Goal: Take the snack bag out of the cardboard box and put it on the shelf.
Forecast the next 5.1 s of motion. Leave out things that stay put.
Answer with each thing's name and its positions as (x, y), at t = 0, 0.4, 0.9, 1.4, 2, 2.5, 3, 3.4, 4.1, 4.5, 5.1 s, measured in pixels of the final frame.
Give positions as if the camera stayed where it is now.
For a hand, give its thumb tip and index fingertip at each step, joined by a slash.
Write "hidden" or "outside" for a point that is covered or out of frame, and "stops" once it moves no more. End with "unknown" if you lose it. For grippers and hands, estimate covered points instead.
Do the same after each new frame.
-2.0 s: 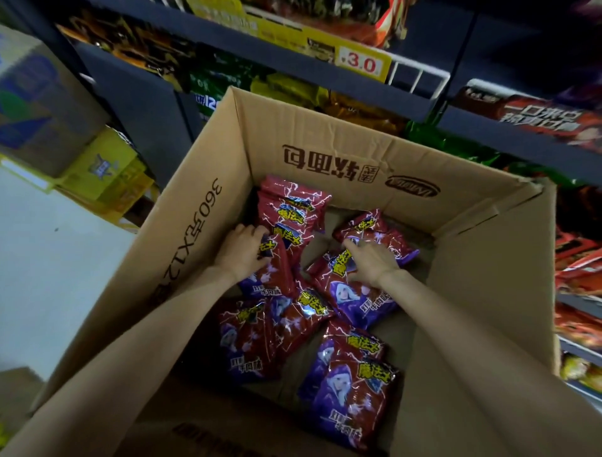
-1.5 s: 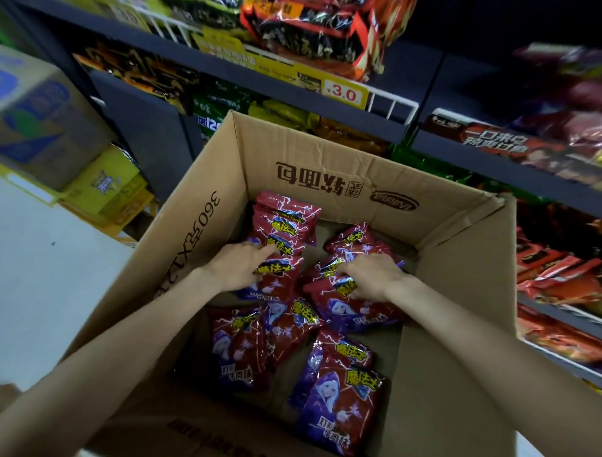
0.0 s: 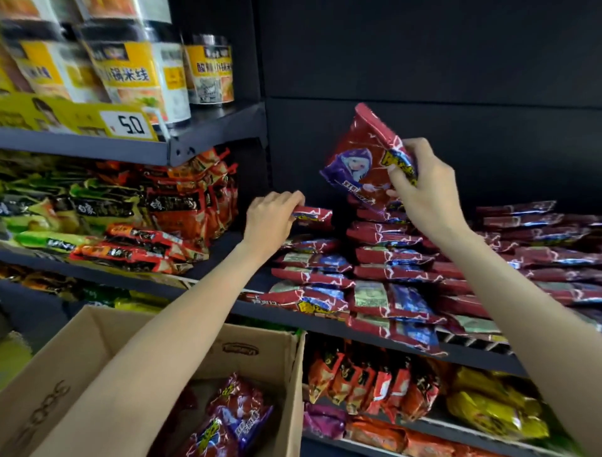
red and purple snack bag: (309, 218) (327, 233) (316, 237) stops
red and purple snack bag: (369, 160) (324, 180) (312, 222) (318, 224) stops
red and purple snack bag: outside outside outside outside outside outside outside (80, 432) (220, 281) (252, 217) (334, 183)
red and purple snack bag: (213, 439) (213, 439) (213, 439) (213, 439) (213, 439) outside outside (186, 400) (342, 181) (312, 214) (321, 208)
left hand: (288, 219)/(296, 205) (313, 236)/(322, 224) (304, 235)/(303, 222) (253, 244)/(259, 238) (104, 455)/(119, 435) outside outside (98, 426)/(90, 390) (220, 293)/(200, 258) (241, 236)/(224, 206) (321, 185)/(324, 170)
right hand: (390, 165)/(396, 148) (341, 177)/(341, 160) (318, 221)/(320, 213) (317, 239)/(309, 230) (192, 417)/(190, 410) outside/(197, 417) outside/(199, 425) (187, 401)/(207, 360) (357, 190)/(383, 167) (332, 208)/(317, 195) (337, 222)/(332, 208)

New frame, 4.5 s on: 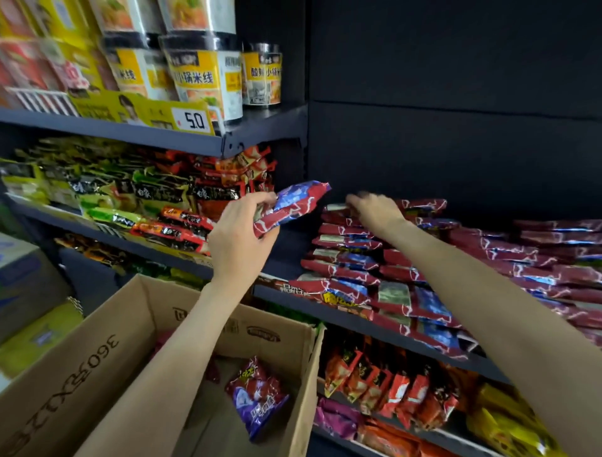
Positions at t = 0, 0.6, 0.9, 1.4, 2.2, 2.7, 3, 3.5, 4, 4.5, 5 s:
red and purple snack bag: (291, 206) (366, 186) (367, 199) (354, 199) stops
red and purple snack bag: (169, 398) (169, 398) (169, 398) (169, 398) (165, 397) (169, 404) (166, 405) (171, 394) (167, 396) (149, 393) (194, 299)
red and purple snack bag: (256, 395) (256, 395) (256, 395) (256, 395) (251, 393) (245, 419) (232, 431) (229, 427) (238, 439) (215, 417) (285, 283)
left hand: (278, 224)/(266, 196) (355, 186)/(359, 172) (365, 201)/(366, 187) (291, 256)/(293, 260) (153, 397)/(162, 358) (166, 399)/(180, 350) (167, 395)/(181, 351) (165, 386)/(179, 347) (164, 384)/(176, 357) (147, 383)/(152, 344) (163, 325)/(155, 287)
right hand: (363, 209)/(350, 195) (367, 222)/(363, 209) (368, 221)/(367, 208) (331, 254)/(332, 257) (249, 383)/(257, 365) (239, 395)/(253, 377) (224, 406)/(234, 387) (224, 387)/(226, 374) (224, 424)/(231, 394) (210, 408)/(207, 379) (299, 287)/(316, 269)

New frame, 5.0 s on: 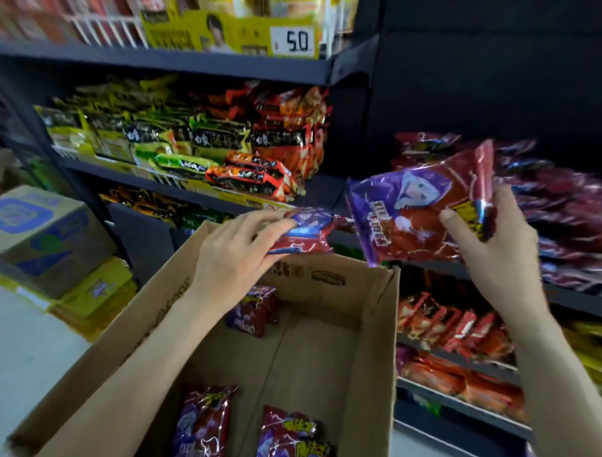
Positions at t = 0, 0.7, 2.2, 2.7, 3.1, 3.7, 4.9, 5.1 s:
red and purple snack bag: (301, 233) (354, 195) (330, 212) stops
red and purple snack bag: (423, 207) (359, 146) hidden hidden (347, 197) stops
red and purple snack bag: (202, 420) (202, 420) (202, 420) (201, 423) (212, 367) (298, 240) (367, 169) (369, 169)
pair of red and purple snack bags: (252, 309) (252, 309) (245, 299) (247, 326) (265, 312) (452, 207) (419, 98) (381, 114)
left hand: (284, 254)/(281, 216) (339, 203)/(353, 178) (217, 365)/(221, 333) (200, 423)/(221, 374) (222, 365)/(234, 328) (282, 252)/(282, 220) (360, 173)/(368, 155) (366, 172)/(369, 155)
right hand: (439, 211)/(454, 193) (372, 149)/(376, 126) (253, 304)/(255, 275) (253, 327)/(249, 300) (260, 314)/(265, 282) (473, 227)/(492, 197) (433, 105)/(452, 90) (394, 120)/(409, 100)

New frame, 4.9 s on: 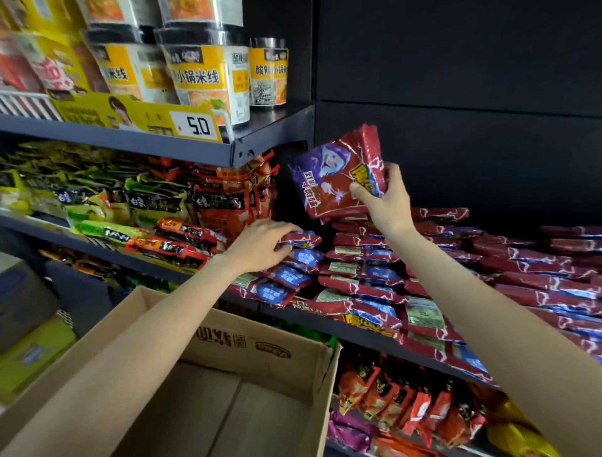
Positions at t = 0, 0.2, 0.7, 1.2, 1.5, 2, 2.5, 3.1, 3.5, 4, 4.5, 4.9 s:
red and purple snack bag: (297, 240) (299, 241) (301, 243) (288, 252) stops
pair of red and purple snack bags: (339, 174) (307, 186) (296, 216) (299, 228) stops
red and purple snack bag: outside outside outside outside outside outside outside outside outside (300, 346) (390, 174) (325, 192)
red and purple snack bag: outside outside outside outside outside outside outside outside outside (531, 443) (521, 187) (413, 138)
left hand: (292, 244)/(301, 224) (296, 243)/(301, 224) (291, 235)/(302, 227) (227, 304)/(231, 304) outside/(173, 456) outside outside outside/(180, 441) (128, 450)/(125, 427) (244, 310)/(232, 281) (341, 171)/(338, 155) (297, 193)/(301, 188)
right hand: (352, 182)/(373, 166) (319, 193)/(335, 173) (314, 232)/(301, 206) (292, 270)/(289, 265) (195, 439)/(190, 422) outside outside outside/(190, 424) outside/(191, 417) (478, 354)/(501, 305) (483, 166)/(500, 150) (404, 133)/(415, 119)

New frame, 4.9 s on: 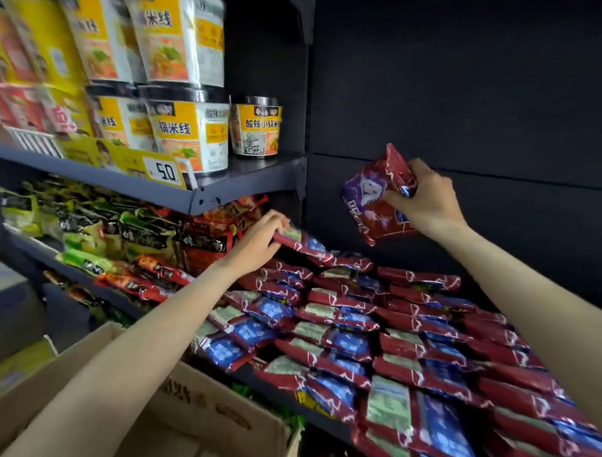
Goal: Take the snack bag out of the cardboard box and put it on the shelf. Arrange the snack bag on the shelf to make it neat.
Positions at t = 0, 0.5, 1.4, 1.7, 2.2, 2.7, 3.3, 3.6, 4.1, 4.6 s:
red and purple snack bag: (301, 243) (288, 253) (336, 274) hidden hidden hidden hidden hidden hidden hidden
red and purple snack bag: (381, 198) (292, 220) (342, 261) hidden hidden hidden hidden hidden hidden hidden
left hand: (277, 241)/(280, 237) (266, 244)/(282, 241) (506, 320)/(503, 318) outside outside outside outside outside outside outside
right hand: (383, 191)/(395, 177) (304, 223)/(293, 203) (576, 334)/(578, 344) outside outside outside outside outside outside outside

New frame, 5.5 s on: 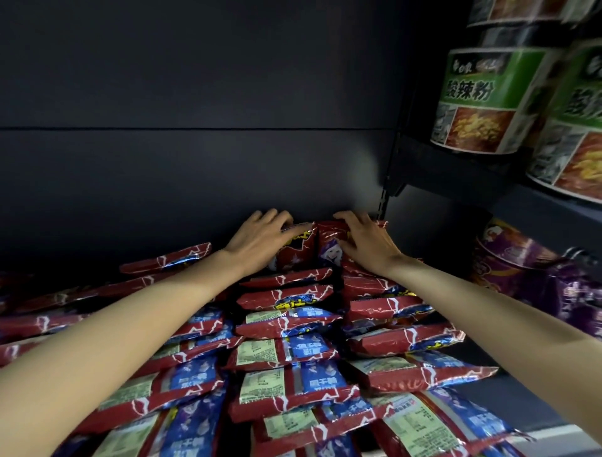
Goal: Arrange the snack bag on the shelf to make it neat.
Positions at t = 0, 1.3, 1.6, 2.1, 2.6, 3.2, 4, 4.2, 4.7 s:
red and purple snack bag: (346, 243) (364, 236) stops
red and purple snack bag: (293, 247) (281, 245) (281, 245) (281, 246) (280, 242) (302, 235) stops
red and purple snack bag: (167, 259) (200, 247) (215, 248) (223, 252) (218, 247) (191, 245) (191, 245) (181, 250) (194, 250)
red and purple snack bag: hidden hidden hidden hidden hidden (46, 305) (116, 260) (125, 259) (128, 261)
left hand: (266, 242)/(311, 215) (199, 233)/(204, 221) (187, 241)/(219, 219) (200, 254)/(240, 241) (198, 244)/(242, 221) (39, 285)/(63, 260) (99, 230)/(115, 232) (114, 235)/(136, 220) (109, 251)/(155, 227)
right hand: (338, 238)/(334, 213) (298, 244)/(278, 217) (300, 243)/(279, 217) (301, 239)/(275, 217) (302, 239)/(275, 215) (185, 254)/(177, 248) (138, 283)/(145, 280) (176, 251)/(170, 243) (223, 246)/(185, 231)

